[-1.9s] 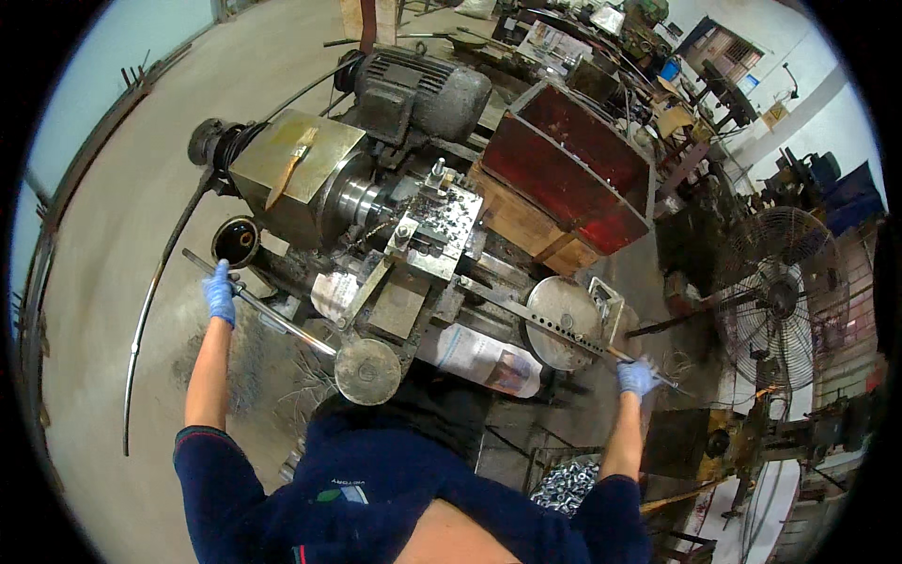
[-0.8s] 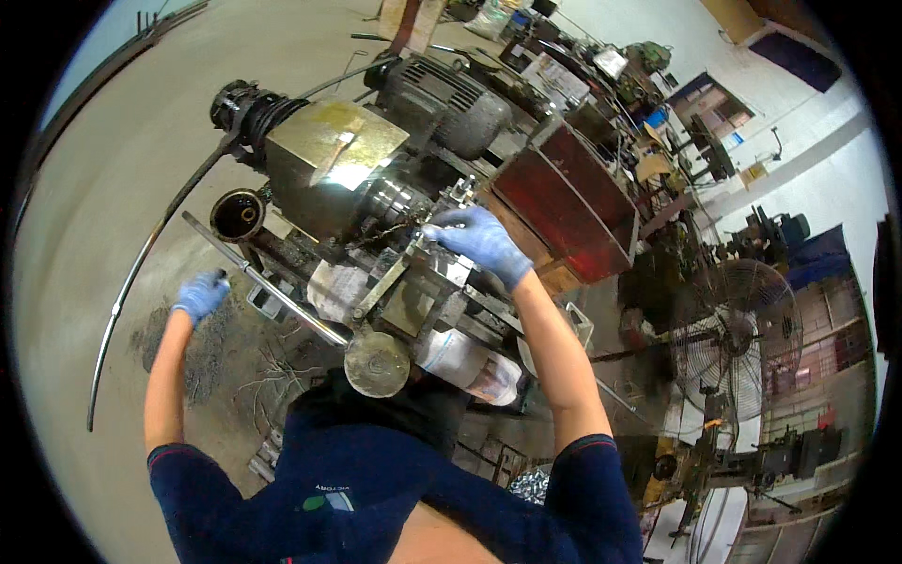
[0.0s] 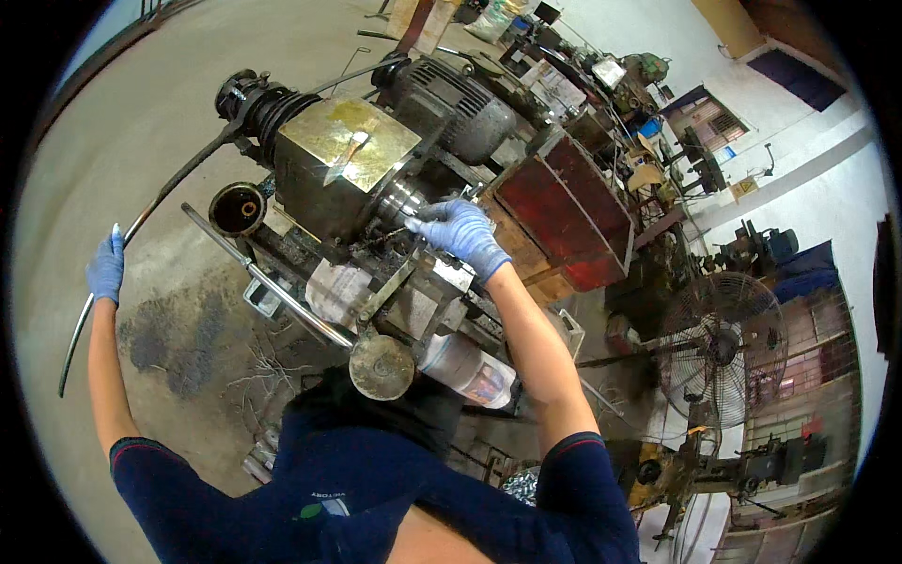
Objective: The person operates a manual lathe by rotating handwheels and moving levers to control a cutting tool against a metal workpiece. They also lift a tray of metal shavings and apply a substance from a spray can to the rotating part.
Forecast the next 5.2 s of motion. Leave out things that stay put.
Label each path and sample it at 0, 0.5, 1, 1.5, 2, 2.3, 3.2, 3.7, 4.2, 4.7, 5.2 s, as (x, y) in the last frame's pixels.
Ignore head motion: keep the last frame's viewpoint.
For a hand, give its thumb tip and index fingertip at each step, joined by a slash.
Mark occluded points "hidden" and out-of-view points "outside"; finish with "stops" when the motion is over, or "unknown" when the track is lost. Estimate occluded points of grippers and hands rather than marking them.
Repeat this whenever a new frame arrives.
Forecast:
long curved clamping lever: (134, 230) (153, 265) (178, 265) stops
wooden-handled brush: (345, 157) (345, 157) (345, 157) (345, 150) (406, 226) (390, 236) (362, 153) stops
small metal workpiece: hidden hidden hidden hidden hidden hidden hidden hidden (540, 473) (480, 359) (459, 342)
left hand: (119, 230)/(114, 241) (152, 259)/(147, 278) (179, 281)/(164, 281) (342, 176)/(332, 130) (404, 239)/(406, 225) (384, 243)/(388, 230) (252, 156)/(251, 142) (258, 165)/(250, 149) (352, 249)/(354, 232) (484, 352)/(479, 373) (470, 347)/(450, 351)
right hand: (411, 234)/(425, 225) (390, 231)/(417, 218) (405, 220)/(434, 217) (572, 237)/(590, 228) (523, 378)/(528, 374) (535, 387)/(542, 381) (535, 479)/(543, 488) (529, 472)/(538, 476) (541, 470)/(547, 475) (479, 403)/(487, 381) (450, 389)/(462, 366)

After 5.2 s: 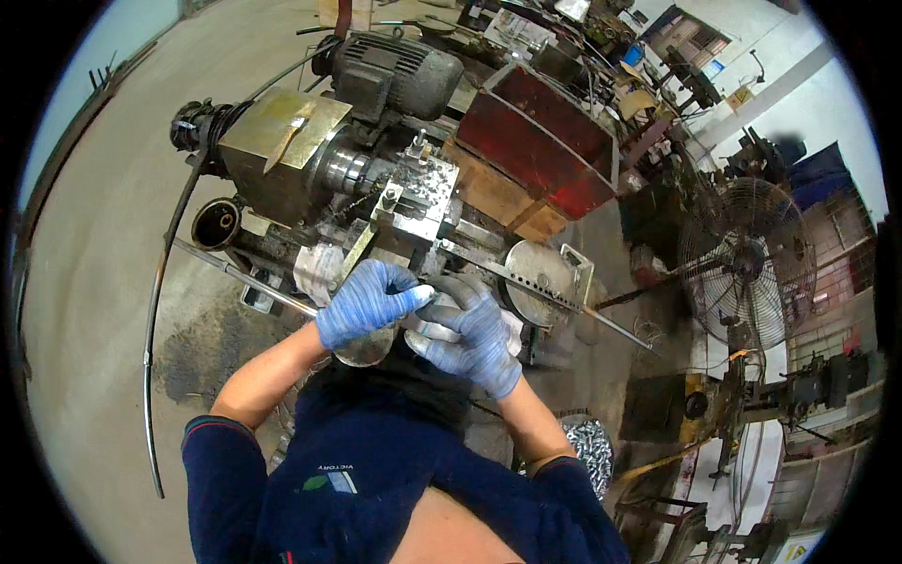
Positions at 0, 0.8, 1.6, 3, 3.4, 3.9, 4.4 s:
long curved clamping lever: (154, 296) (154, 297) (128, 247) (130, 269) stops
carriage feed lever with disc: (617, 329) (617, 329) (617, 329) (617, 336) (599, 397) (588, 406) (586, 403)
small metal workpiece: (427, 292) (377, 180) (361, 179) (372, 180) stops
left hand: (428, 293)/(415, 302) (156, 320)/(150, 326) (107, 300)/(106, 293) (228, 278)/(226, 279) (181, 240)/(187, 253) (202, 234)/(202, 249) (200, 237)/(198, 252)
right hand: (415, 341)/(422, 315) (357, 205)/(380, 186) (334, 201)/(368, 187) (600, 336)/(616, 329) (589, 394)/(602, 400) (594, 456)/(607, 461) (591, 455)/(604, 462)

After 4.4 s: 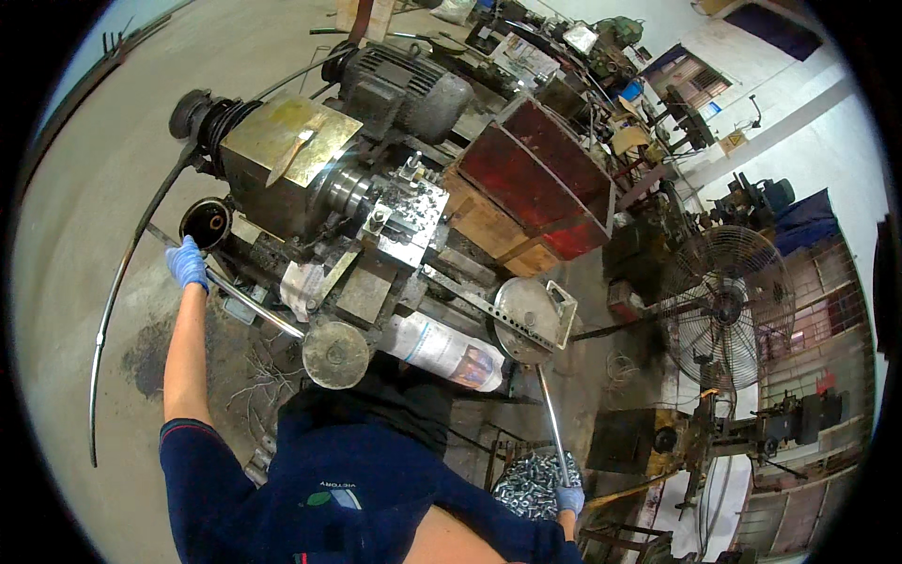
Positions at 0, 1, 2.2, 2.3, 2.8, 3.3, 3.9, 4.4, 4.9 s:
carriage feed lever with disc: (555, 434) (551, 435) (549, 436) (550, 437) (547, 438) (546, 440) (547, 440) (586, 373) (590, 362)
right hand: (558, 485)/(570, 492) (554, 489)/(566, 495) (550, 491)/(559, 501) (550, 494)/(559, 502) (546, 493)/(555, 503) (541, 498)/(550, 506) (539, 469)/(549, 476) (581, 377)/(595, 380) (417, 332)/(414, 306)

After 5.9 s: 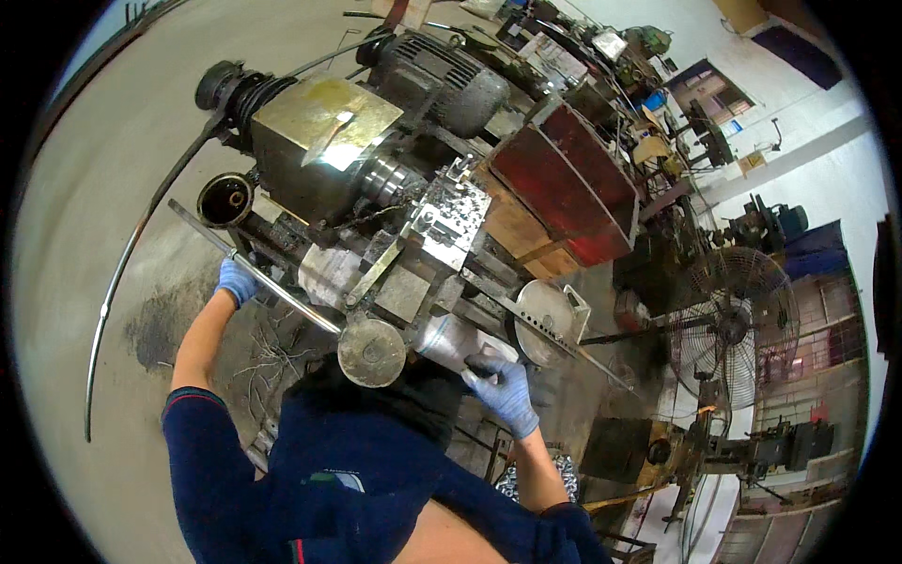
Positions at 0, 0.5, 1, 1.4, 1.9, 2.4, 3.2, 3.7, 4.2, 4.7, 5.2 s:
long curved clamping lever: (120, 268) (120, 268) (120, 268) (120, 268) (120, 268) (120, 268) (166, 255) (173, 233) (160, 270) stops
wooden-handled brush: (327, 137) (327, 137) (327, 137) (327, 137) (327, 137) (327, 137) (327, 137) (327, 137) (327, 132) (374, 225) (346, 123)
small metal workpiece: (409, 190) (409, 190) (409, 190) (409, 190) (409, 190) (406, 191) (399, 182) (550, 172) hidden hidden hidden
thin twisted metal shaving: (372, 216) (372, 216) (371, 215) (355, 219) (232, 356) hidden hidden hidden hidden hidden hidden
left hand: (259, 281)/(251, 277) (253, 286)/(248, 282) (336, 241)/(332, 226) (326, 231)/(326, 222) (227, 385)/(219, 382) (118, 239)/(112, 232) (165, 293)/(153, 310) (174, 268)/(156, 249) (327, 159)/(322, 135) (378, 233)/(373, 223) (322, 150)/(319, 132)
right hand: (465, 376)/(470, 362) (493, 384)/(497, 375) (492, 388)/(495, 377) (499, 393)/(502, 385) (468, 345)/(470, 331) (389, 216)/(414, 205) (373, 203)/(403, 192) (548, 175)/(559, 179) (488, 330)/(498, 318) (497, 371)/(504, 361) (539, 405)/(541, 407)

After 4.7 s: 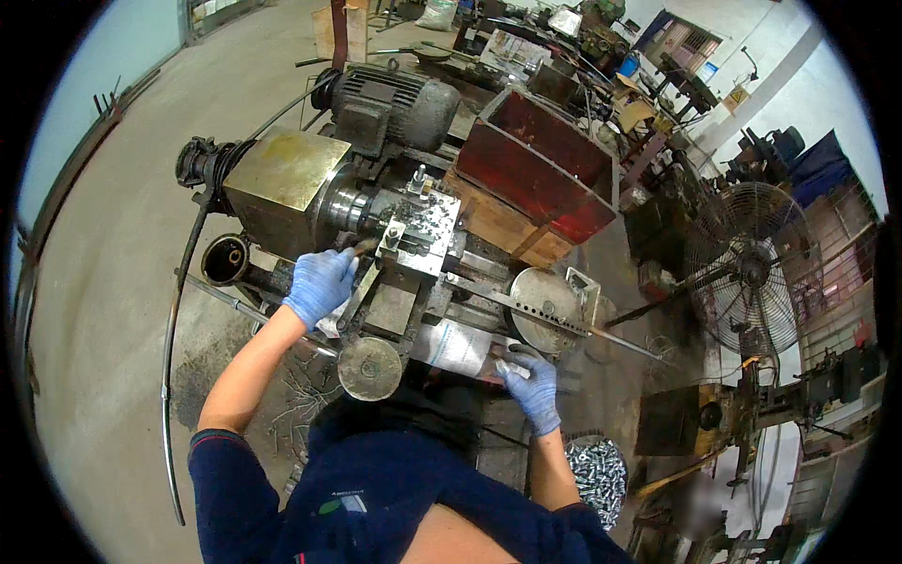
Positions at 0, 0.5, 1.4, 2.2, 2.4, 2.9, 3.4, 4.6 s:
long curved clamping lever: (169, 330) (169, 330) (169, 330) (169, 330) (169, 330) (169, 330) (169, 330) (127, 284)
wooden-handled brush: (350, 254) (300, 171) (291, 183) stops
small metal workpiece: hidden hidden hidden (461, 325) (457, 324) (422, 311) (373, 219) (373, 215)
left hand: (353, 260)/(347, 252) (284, 200)/(280, 184) (190, 206)/(189, 203) (449, 320)/(464, 336) (441, 313)/(462, 322) (417, 304)/(405, 312) (161, 315)/(154, 311) (128, 307)/(125, 306)
right hand: (500, 367)/(507, 356) (553, 393)/(559, 395) (579, 444)/(589, 447) (451, 378)/(460, 342) (438, 376)/(446, 339) (399, 351)/(410, 328) (355, 240)/(386, 228) (351, 238)/(380, 228)

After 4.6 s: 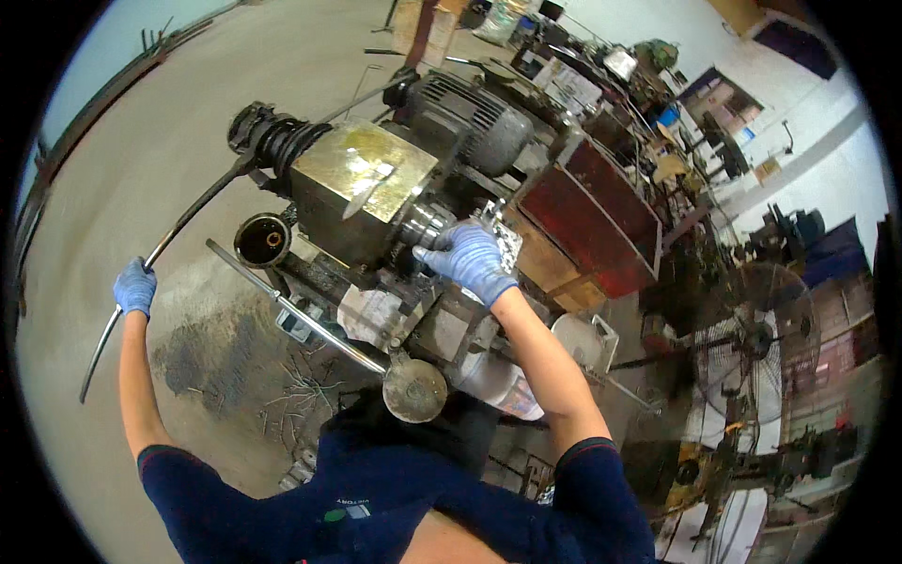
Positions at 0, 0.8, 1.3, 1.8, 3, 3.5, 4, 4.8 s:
long curved clamping lever: (158, 251) (194, 321) stops
carriage feed lever with disc: (631, 395) (635, 396) (631, 428) (593, 460) (589, 461) stops
lathe carriage with tool block: (500, 247) (500, 247) (487, 263) stops
left hand: (146, 267)/(142, 265) (282, 304)/(276, 300) (238, 254)/(240, 265) (255, 258)/(252, 269) stops
right hand: (420, 256)/(448, 251) (608, 386)/(617, 384) (610, 418)/(624, 417) (594, 504)/(603, 511) (586, 512)/(595, 518) (584, 508)/(596, 514) (581, 512)/(591, 519) (579, 516)/(587, 523)

